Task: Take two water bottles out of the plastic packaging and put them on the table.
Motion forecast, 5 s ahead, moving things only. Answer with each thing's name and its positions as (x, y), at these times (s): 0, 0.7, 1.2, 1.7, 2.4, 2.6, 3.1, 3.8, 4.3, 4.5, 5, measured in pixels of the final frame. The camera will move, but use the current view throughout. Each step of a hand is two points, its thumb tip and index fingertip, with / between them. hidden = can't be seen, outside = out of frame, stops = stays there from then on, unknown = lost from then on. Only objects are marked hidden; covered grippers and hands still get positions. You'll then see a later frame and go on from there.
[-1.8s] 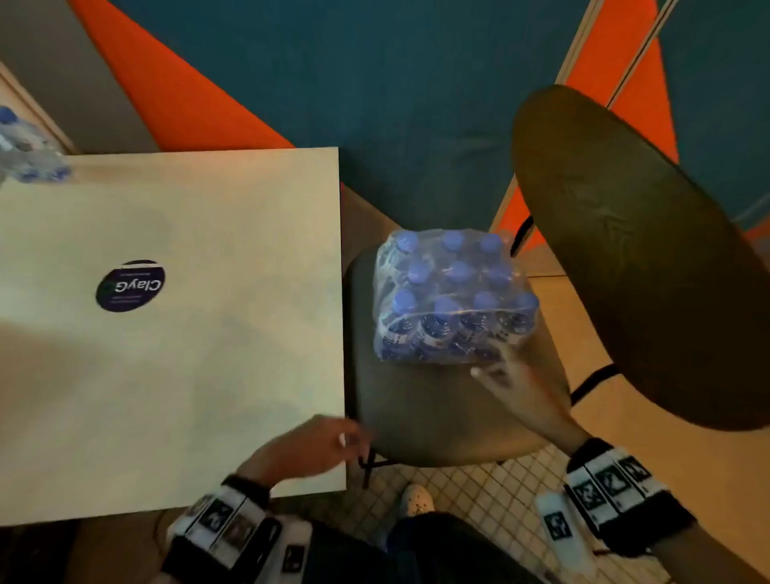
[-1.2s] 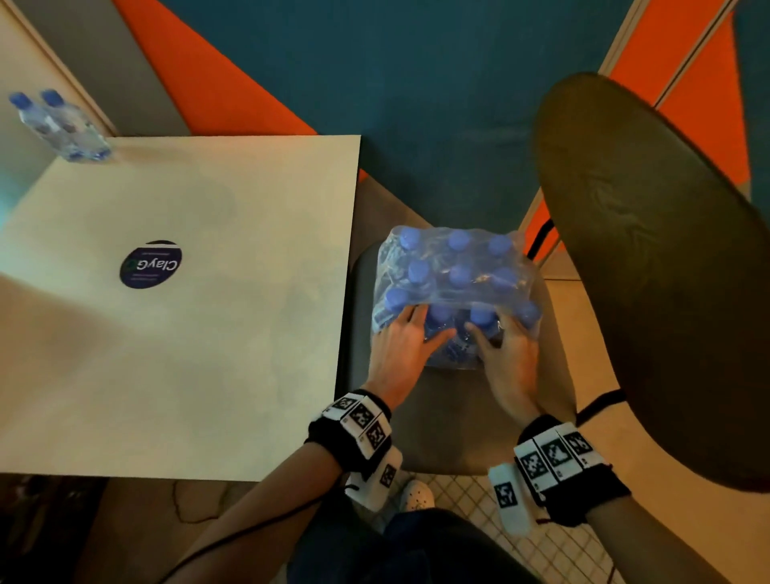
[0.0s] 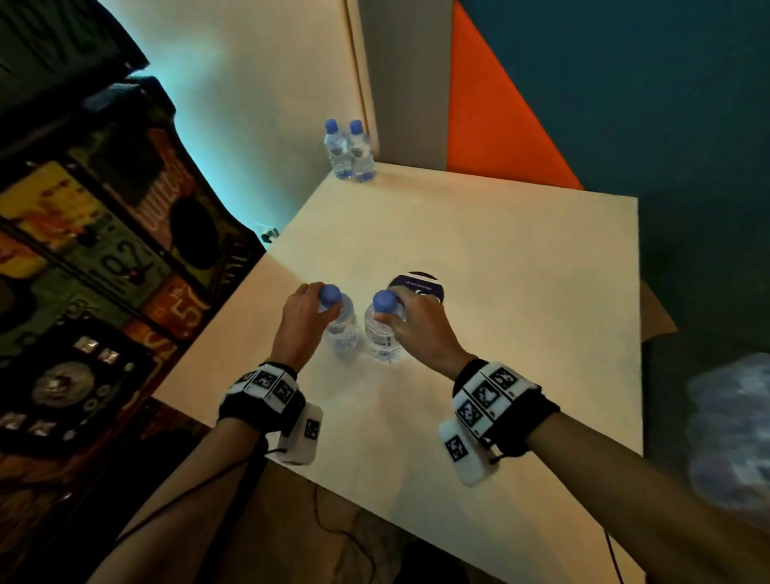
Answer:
small water bottle with blue cap: (338, 319) (327, 305) stops
small water bottle with blue cap: (384, 326) (364, 317) stops
small water bottle with blue cap: outside outside outside outside outside outside outside (490, 391) (321, 339) (319, 344) (320, 346)
small water bottle with blue cap: outside outside outside outside outside outside outside (593, 419) (361, 342) (352, 353) (355, 355)
left hand: (339, 307)/(330, 294) (322, 297)/(312, 284) (397, 372)/(382, 341) outside/(756, 514) outside outside/(767, 428) outside (500, 403)/(487, 375) (314, 331)/(308, 324) (313, 329)/(307, 325) (317, 336)/(310, 315)
right hand: (377, 318)/(383, 304) (354, 311)/(365, 295) (461, 366)/(457, 361) outside outside outside outside (588, 419)/(592, 388) (352, 338)/(362, 322) (346, 350)/(357, 334) (361, 362)/(368, 337)

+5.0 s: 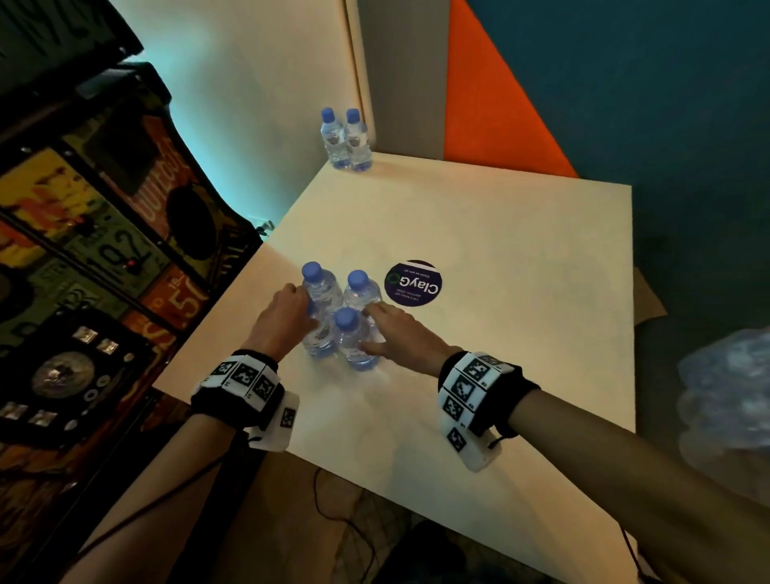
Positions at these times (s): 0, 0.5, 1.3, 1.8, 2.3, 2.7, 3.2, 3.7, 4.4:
small water bottle with blue cap: (318, 334) (305, 322) stops
small water bottle with blue cap: hidden hidden outside outside (621, 422) (438, 327) (405, 313) (409, 313) (400, 299)
small water bottle with blue cap: hidden hidden outside outside (696, 443) (501, 335) (446, 321) (446, 318) (444, 307)
left hand: (315, 322)/(308, 301) (607, 405)/(615, 381) outside outside (621, 412)/(629, 393) (439, 314)/(443, 293) (401, 297)/(404, 275) (398, 299)/(413, 274) (749, 483)/(769, 468)
right hand: (360, 345)/(366, 322) (732, 461)/(721, 442) outside outside (729, 434)/(704, 396) (515, 321)/(508, 307) (449, 299)/(446, 287) (472, 312)/(456, 284) outside/(755, 500)

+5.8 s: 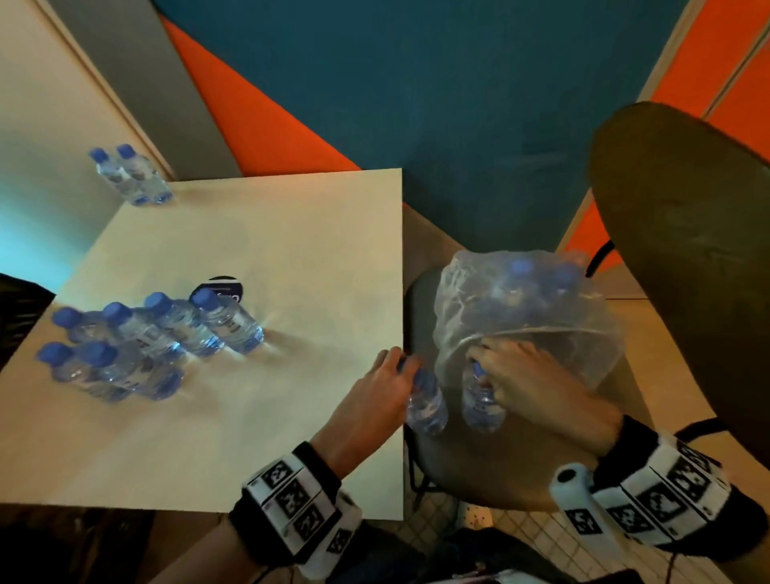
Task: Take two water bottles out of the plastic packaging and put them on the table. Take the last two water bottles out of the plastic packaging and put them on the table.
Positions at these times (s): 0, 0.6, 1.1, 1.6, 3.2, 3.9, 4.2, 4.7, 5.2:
small water bottle with blue cap: (425, 401) (201, 374) (184, 361) (190, 361) hidden (172, 356) stops
small water bottle with blue cap: (482, 396) (255, 358) (216, 357) (222, 360) (220, 350) stops
small water bottle with blue cap: (515, 285) hidden hidden hidden (526, 323) (315, 405) (170, 419) (90, 410) (89, 412)
small water bottle with blue cap: (557, 291) hidden hidden hidden (563, 307) (370, 404) (214, 403) (126, 407) (130, 409)
left hand: (400, 392)/(422, 358) (166, 374)/(188, 348) (150, 352)/(166, 328) (156, 362)/(165, 320) (495, 348)/(511, 318) (277, 424)/(298, 384) (138, 432)/(156, 397) (47, 410)/(58, 392) (55, 405)/(59, 379)
right hand: (484, 380)/(468, 357) (251, 338)/(246, 334) (200, 333)/(196, 338) (201, 336)/(197, 330) (558, 282)/(545, 281) (351, 383)/(351, 385) (203, 388)/(205, 393) (83, 375)/(89, 382) (84, 401)/(92, 397)

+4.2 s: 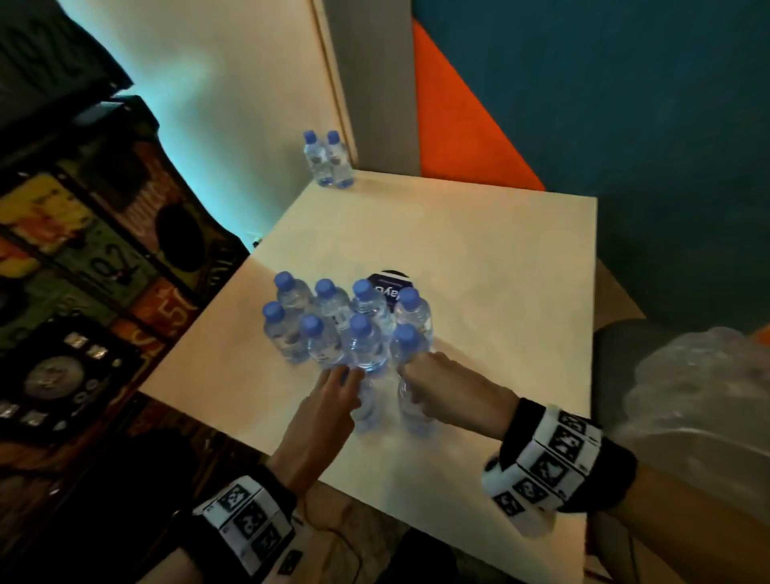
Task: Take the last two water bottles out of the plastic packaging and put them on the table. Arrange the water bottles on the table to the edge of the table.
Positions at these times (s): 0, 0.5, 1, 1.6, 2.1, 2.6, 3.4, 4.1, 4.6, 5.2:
small water bottle with blue cap: (295, 295) (295, 295) (295, 295) (306, 300) (313, 290) (314, 197) (322, 183) (323, 181) (318, 170) (318, 170)
small water bottle with blue cap: (333, 302) (333, 302) (333, 302) (340, 306) (321, 282) (326, 187) (332, 173) (330, 169) stops
small water bottle with blue cap: (363, 405) (291, 368) stops
small water bottle with blue cap: (416, 407) (329, 379) stops
left hand: (345, 410)/(364, 383) (265, 359)/(275, 346) (272, 358)/(277, 335) (284, 286)/(294, 271) (287, 258)/(301, 251) (301, 173)/(300, 170) (315, 158)/(314, 158) (314, 160)/(311, 149) (306, 183)/(309, 171) (269, 329)/(294, 313)
right hand: (425, 394)/(430, 401) (311, 342)/(311, 349) (307, 366)/(310, 363) (316, 304)/(327, 282) (317, 254)/(303, 229) (319, 170)/(322, 163) (329, 155)/(329, 152) (330, 156)/(331, 153) (331, 163)/(329, 164) (300, 311)/(309, 304)

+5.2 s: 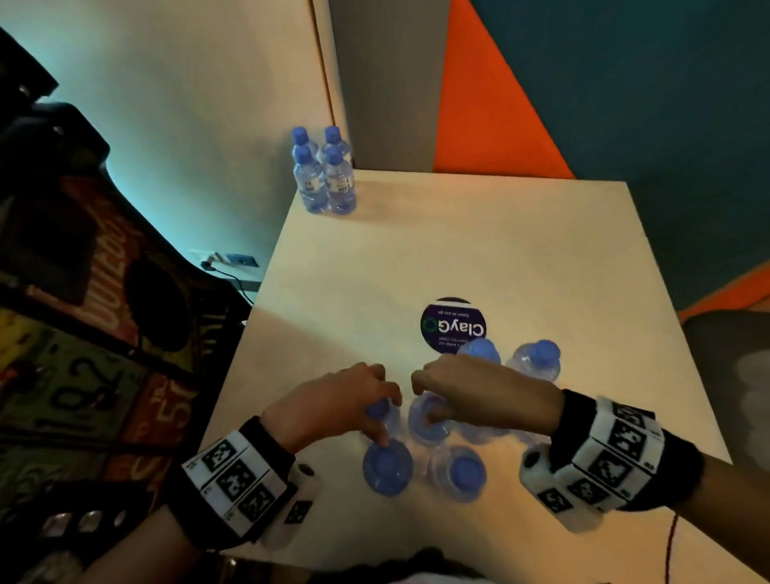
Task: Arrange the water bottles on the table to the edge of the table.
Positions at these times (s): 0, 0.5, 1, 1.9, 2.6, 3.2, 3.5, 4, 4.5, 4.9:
small water bottle with blue cap: (380, 417) (377, 389) (375, 220) (368, 174) (367, 167) (367, 164) (366, 151) stops
small water bottle with blue cap: (430, 418) (427, 383) (417, 216) (394, 171) (395, 164) (395, 162) (394, 153) stops
small water bottle with blue cap: (387, 466) (387, 466) (387, 466) (387, 466) (387, 466) (387, 466) (387, 466) (387, 466) (391, 467) (374, 352)
small water bottle with blue cap: (458, 472) (458, 472) (458, 472) (458, 472) (458, 472) (458, 472) (458, 472) (458, 472) (452, 470) (442, 396)
left hand: (386, 441)/(399, 403) (374, 378)/(389, 359) (379, 198)/(381, 189) (369, 142)/(366, 137) (366, 137)/(364, 131) (365, 141)/(361, 115) (375, 174)/(375, 165) (421, 345)/(422, 319) (385, 478)/(405, 445) (366, 347)/(378, 324)
right hand: (428, 410)/(429, 392) (431, 369)/(441, 356) (412, 196)/(421, 185) (396, 144)/(396, 142) (397, 136)/(394, 130) (398, 155)/(395, 123) (417, 163)/(411, 162) (454, 329)/(442, 320) (471, 482)/(461, 462) (446, 391)/(449, 370)

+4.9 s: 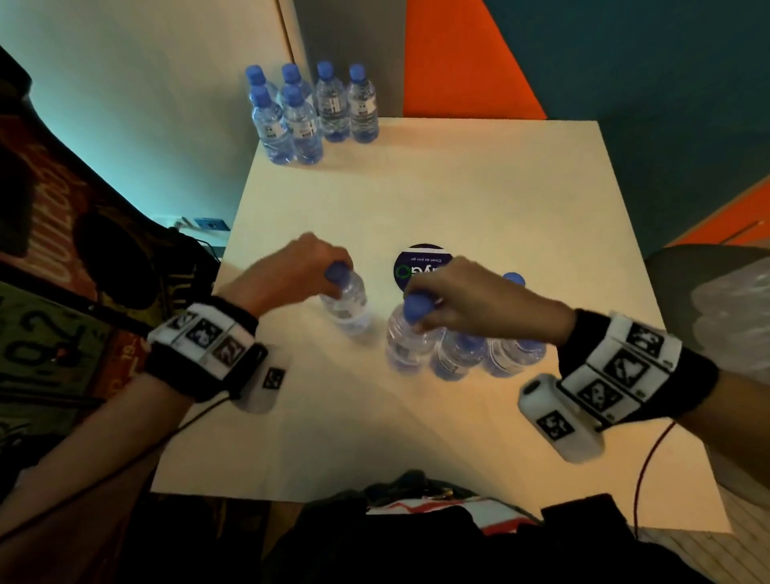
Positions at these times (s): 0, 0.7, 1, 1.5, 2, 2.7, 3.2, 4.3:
small water bottle with blue cap: (445, 307) (445, 307) (445, 307) (445, 307) (445, 307) (445, 307) (447, 306) (396, 142)
small water bottle with blue cap: (513, 284) (513, 284) (513, 284) (513, 284) (513, 284) (513, 284) (500, 303) (436, 150)
small water bottle with blue cap: (345, 297) (342, 166) (332, 145) (334, 133) (334, 129) (330, 120) stops
small water bottle with blue cap: (413, 332) (373, 159) (365, 148) (366, 136) (365, 134) (358, 122) stops
left hand: (334, 289)/(346, 267) (334, 142)/(335, 134) (325, 105)/(325, 108) (326, 98)/(326, 98) (327, 98)/(328, 82) (438, 247)/(434, 229) (460, 313)/(463, 282) (393, 116)/(391, 110)
right hand: (412, 322)/(415, 302) (367, 136)/(376, 115) (362, 112)/(363, 111) (362, 102)/(363, 87) (364, 111)/(362, 89) (467, 198)/(457, 191) (507, 310)/(493, 281) (435, 136)/(437, 125)

